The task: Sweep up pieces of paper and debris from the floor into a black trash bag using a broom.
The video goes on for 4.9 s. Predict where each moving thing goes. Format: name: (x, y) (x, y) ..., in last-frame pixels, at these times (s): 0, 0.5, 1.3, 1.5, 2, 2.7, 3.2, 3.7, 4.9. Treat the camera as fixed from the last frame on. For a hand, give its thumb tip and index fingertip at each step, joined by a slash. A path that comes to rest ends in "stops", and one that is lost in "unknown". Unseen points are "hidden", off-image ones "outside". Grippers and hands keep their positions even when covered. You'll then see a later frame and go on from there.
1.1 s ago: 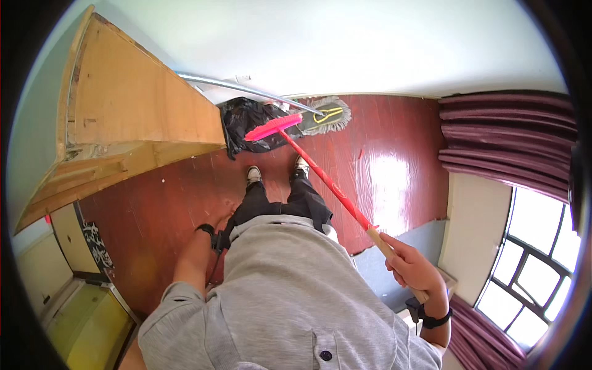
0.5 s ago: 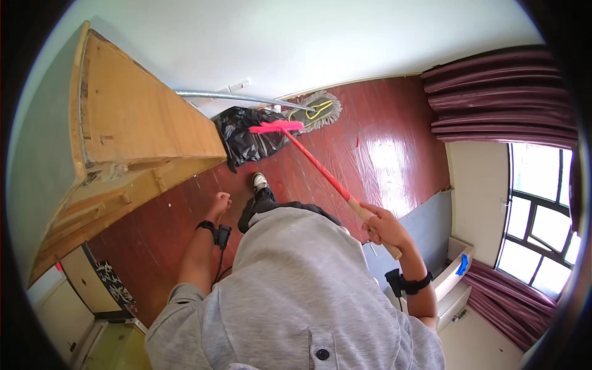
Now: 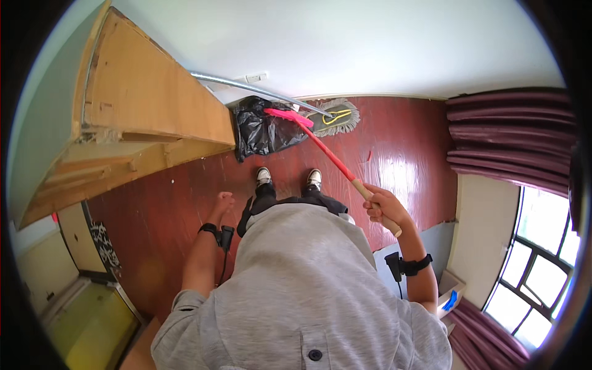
red broom with pink head: (331, 155) (336, 159) (285, 168) (266, 141) (241, 105) (230, 108) (234, 99) (234, 99) hidden
left hand: (229, 194)/(231, 193) (265, 222)/(268, 223) (264, 220)/(267, 219) (272, 244)/(273, 242) (335, 233)/(336, 230) (338, 235)/(337, 235) (281, 231)/(283, 229) (277, 250)/(278, 247) (359, 185)/(360, 180)
right hand: (369, 198)/(360, 183) (391, 203)/(378, 189) (320, 182)/(307, 181) (280, 115)/(276, 124) (224, 45)/(229, 51) (210, 79)/(203, 79) (386, 131)/(385, 129) (279, 138)/(280, 140) (285, 214)/(285, 213)

